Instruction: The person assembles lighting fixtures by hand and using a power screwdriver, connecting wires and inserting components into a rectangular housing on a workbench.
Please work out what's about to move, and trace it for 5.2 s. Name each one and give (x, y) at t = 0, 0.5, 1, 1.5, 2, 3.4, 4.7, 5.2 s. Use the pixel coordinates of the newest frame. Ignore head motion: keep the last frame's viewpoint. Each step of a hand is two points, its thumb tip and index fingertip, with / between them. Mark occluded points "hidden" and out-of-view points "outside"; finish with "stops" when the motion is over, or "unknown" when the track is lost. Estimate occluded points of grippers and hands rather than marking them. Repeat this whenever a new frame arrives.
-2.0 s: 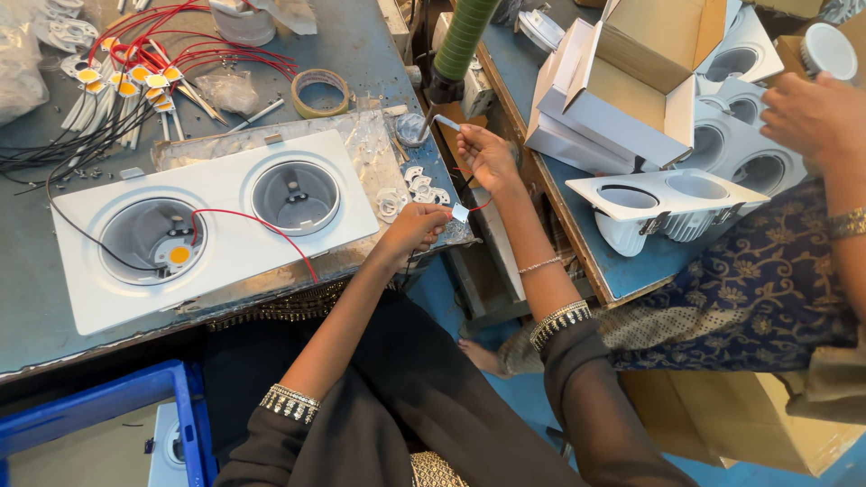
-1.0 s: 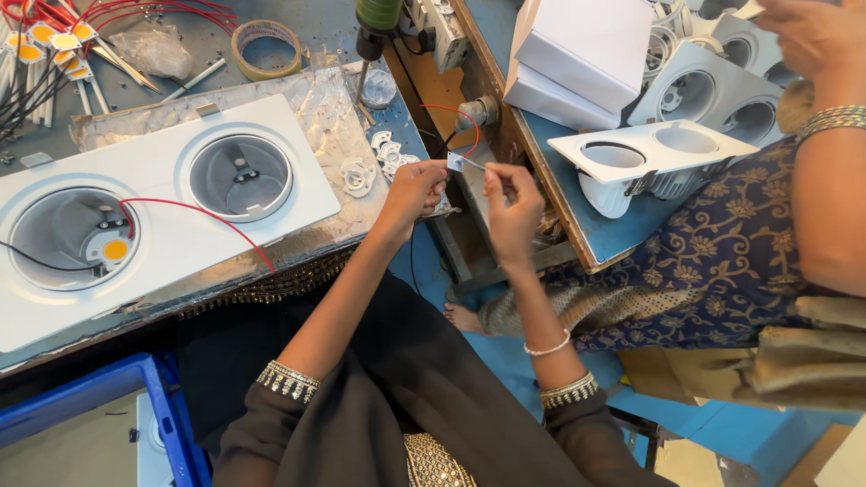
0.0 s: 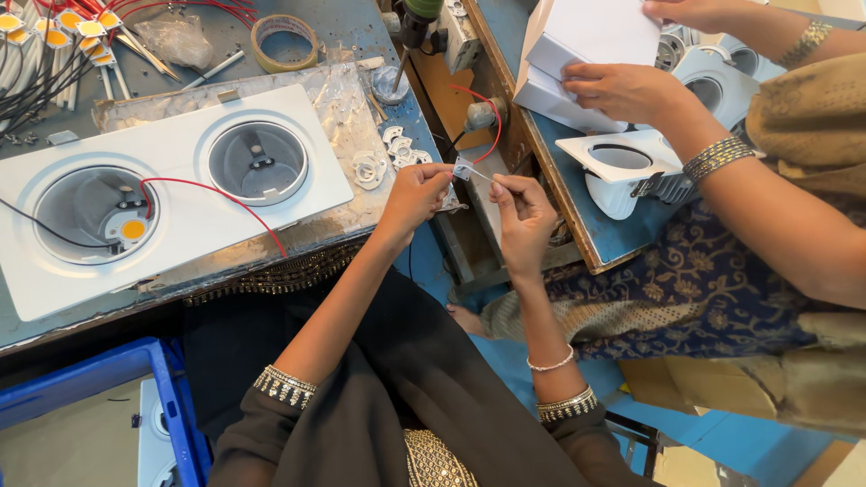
LED chip with red and black wires: (463, 168) (463, 169) (464, 173) (461, 171) (464, 173) (461, 176) (444, 173) (428, 221)
thin paste applicator stick: (482, 176) (477, 185) (478, 187) (476, 197) (479, 191) (483, 188) (462, 193) (425, 100)
left hand: (450, 174)/(462, 172) (451, 175)/(463, 174) (452, 179)/(464, 177) (448, 178)/(461, 175) (448, 178)/(461, 176) (445, 180)/(460, 179) (429, 178)/(442, 182) (412, 229)/(429, 229)
right hand: (496, 187)/(495, 178) (483, 200)/(482, 186) (486, 203)/(487, 191) (480, 215)/(481, 203) (495, 200)/(490, 196) (500, 198)/(497, 191) (468, 216)/(468, 201) (437, 103)/(435, 97)

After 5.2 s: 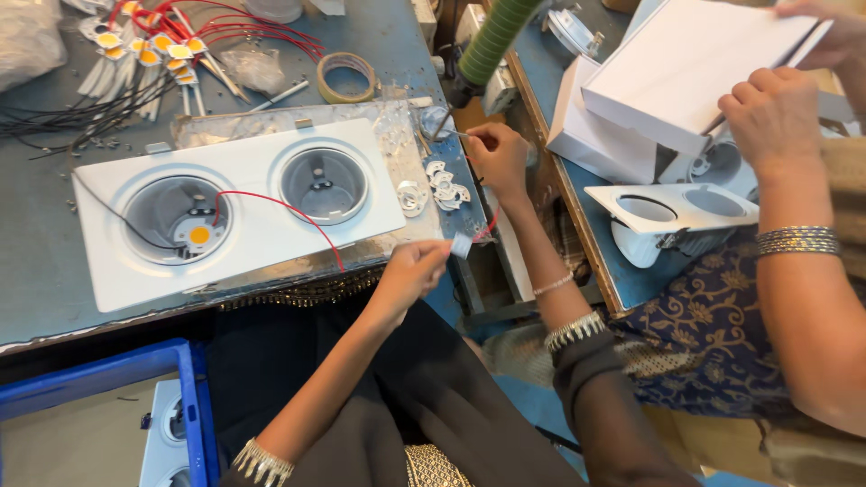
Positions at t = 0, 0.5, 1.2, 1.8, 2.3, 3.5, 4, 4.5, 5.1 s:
LED chip with red and black wires: (460, 245) (374, 288) (290, 147) (303, 177) (311, 181) (299, 188) stops
thin paste applicator stick: (457, 133) (447, 129) (430, 123) stops
white rectangular two-socket light housing: (249, 207) (249, 207) (249, 207) (249, 207) (249, 207) (249, 207) (249, 207) (249, 207) (231, 194)
left hand: (444, 250)/(458, 252) (345, 295)/(372, 279) (265, 159)/(264, 155) (284, 169)/(277, 150) (315, 201)/(243, 127) outside unknown
right hand: (472, 138)/(471, 131) (446, 217)/(422, 200) (363, 157)/(306, 145) (362, 190)/(323, 180) (377, 210)/(322, 180) (426, 229)/(419, 197) (457, 224)/(451, 211) (427, 222)/(418, 208) (380, 211)/(378, 200)

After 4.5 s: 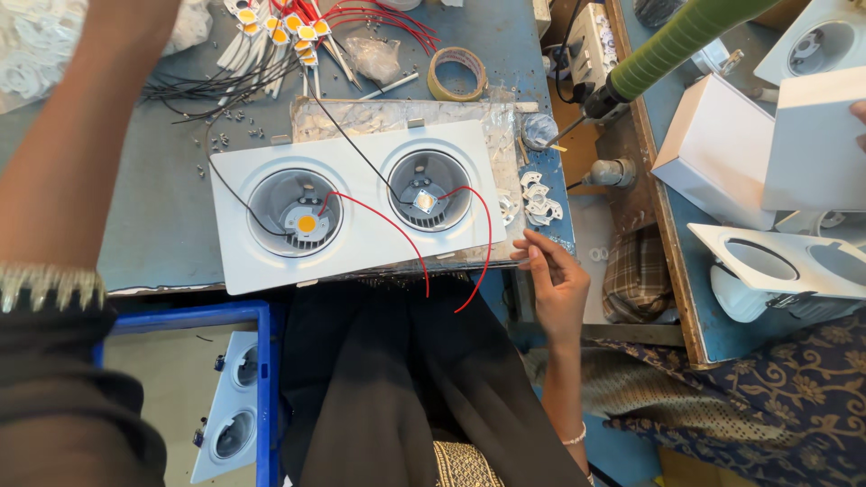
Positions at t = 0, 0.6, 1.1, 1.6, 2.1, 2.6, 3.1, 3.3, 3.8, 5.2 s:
left hand: (321, 11)/(322, 10) (428, 198)/(430, 192) (415, 208)/(430, 192) (413, 213)/(412, 195) (414, 220)/(409, 194) (412, 203)/(416, 195) (411, 199)/(413, 202) (413, 206)/(411, 204) (415, 206)/(412, 201) (415, 205)/(418, 195)
right hand: (533, 249)/(526, 232) (481, 223)/(480, 210) (480, 223)/(482, 217) (474, 226)/(480, 211) (475, 223)/(479, 213) (473, 226)/(477, 216) stops

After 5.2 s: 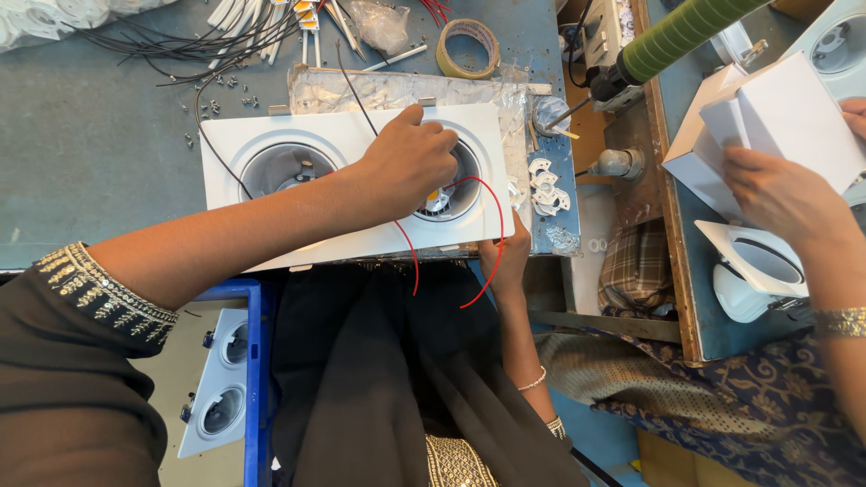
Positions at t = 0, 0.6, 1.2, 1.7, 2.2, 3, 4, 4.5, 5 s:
white rectangular two-socket light housing: (360, 188) (358, 192) (355, 209) (356, 214) (357, 203) (362, 175) (372, 176) stops
white plastic LED holder ring: (438, 202) (437, 204) (437, 208) (442, 210) (443, 208) (445, 190) stops
green power screwdriver: (677, 37) (677, 37) (677, 37) (677, 37) (677, 37) (677, 37) (677, 37) (677, 37) (736, 18)
right hand: (480, 217)/(484, 210) (475, 223)/(480, 206) (461, 266)/(465, 244) (474, 271)/(474, 251) (455, 248)/(469, 212) (505, 140)/(506, 129) (549, 123)/(545, 118) (557, 116)/(561, 123) (565, 134)/(575, 130)

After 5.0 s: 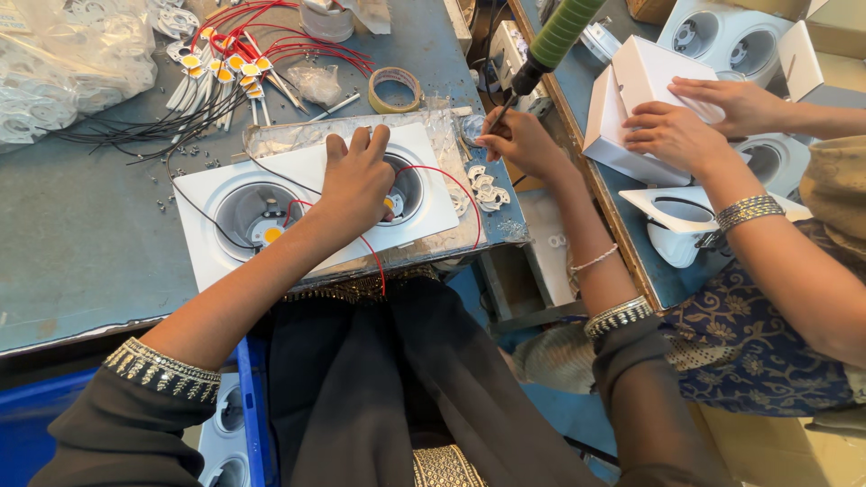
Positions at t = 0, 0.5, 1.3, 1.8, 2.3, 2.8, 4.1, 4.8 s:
green power screwdriver: (562, 30) (566, 42) (644, 92) (642, 144) (657, 218) (634, 161) (562, 54) (554, 70)
left hand: (384, 221)/(373, 194) (383, 221)/(373, 192) (338, 31)/(331, 29) (318, 46)/(319, 38) (350, 44)/(355, 46) (364, 263)/(347, 242) (388, 218)/(385, 193) (381, 207)/(376, 204)
right hand: (479, 141)/(486, 136) (581, 55)/(558, 22) (696, 114)/(587, 125) (696, 171)/(591, 172) (720, 170)/(676, 192) (823, 151)/(708, 104) (662, 57)/(540, 45) (657, 98)/(533, 55)

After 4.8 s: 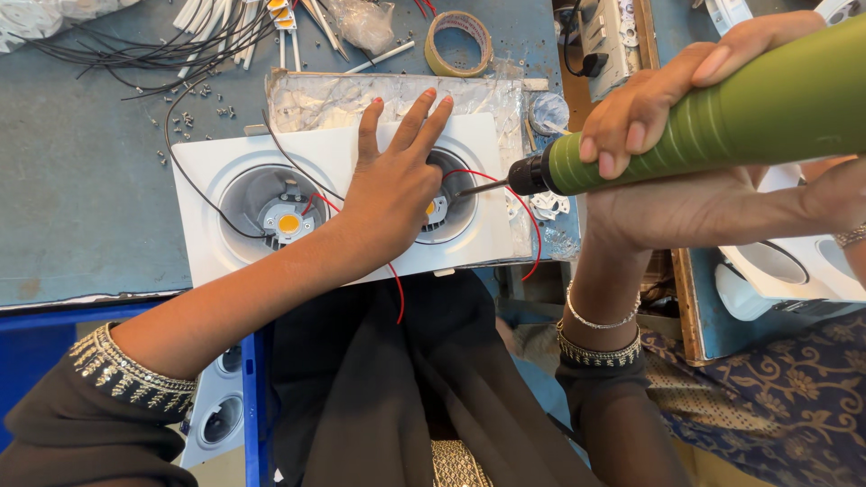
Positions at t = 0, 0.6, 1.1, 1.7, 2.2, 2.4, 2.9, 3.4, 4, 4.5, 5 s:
green power screwdriver: (724, 115) (682, 99) (657, 86) (580, 62) (809, 184) (834, 236) (776, 226) (748, 248) (739, 259) (767, 259) (787, 217)
left hand: (416, 206)/(411, 202) (419, 197)/(414, 197) (420, 192)/(417, 195) (415, 193)/(421, 188) outside outside outside (424, 58)/(436, 28) (344, 270)/(372, 261) (346, 275)/(373, 266) (364, 274)/(388, 269)
right hand: outside/(704, 89) (806, 165)/(628, 94) (751, 148)/(585, 96) (660, 103)/(524, 68) outside/(799, 165) outside/(805, 220) (844, 240)/(708, 214) outside/(827, 243) outside outside outside

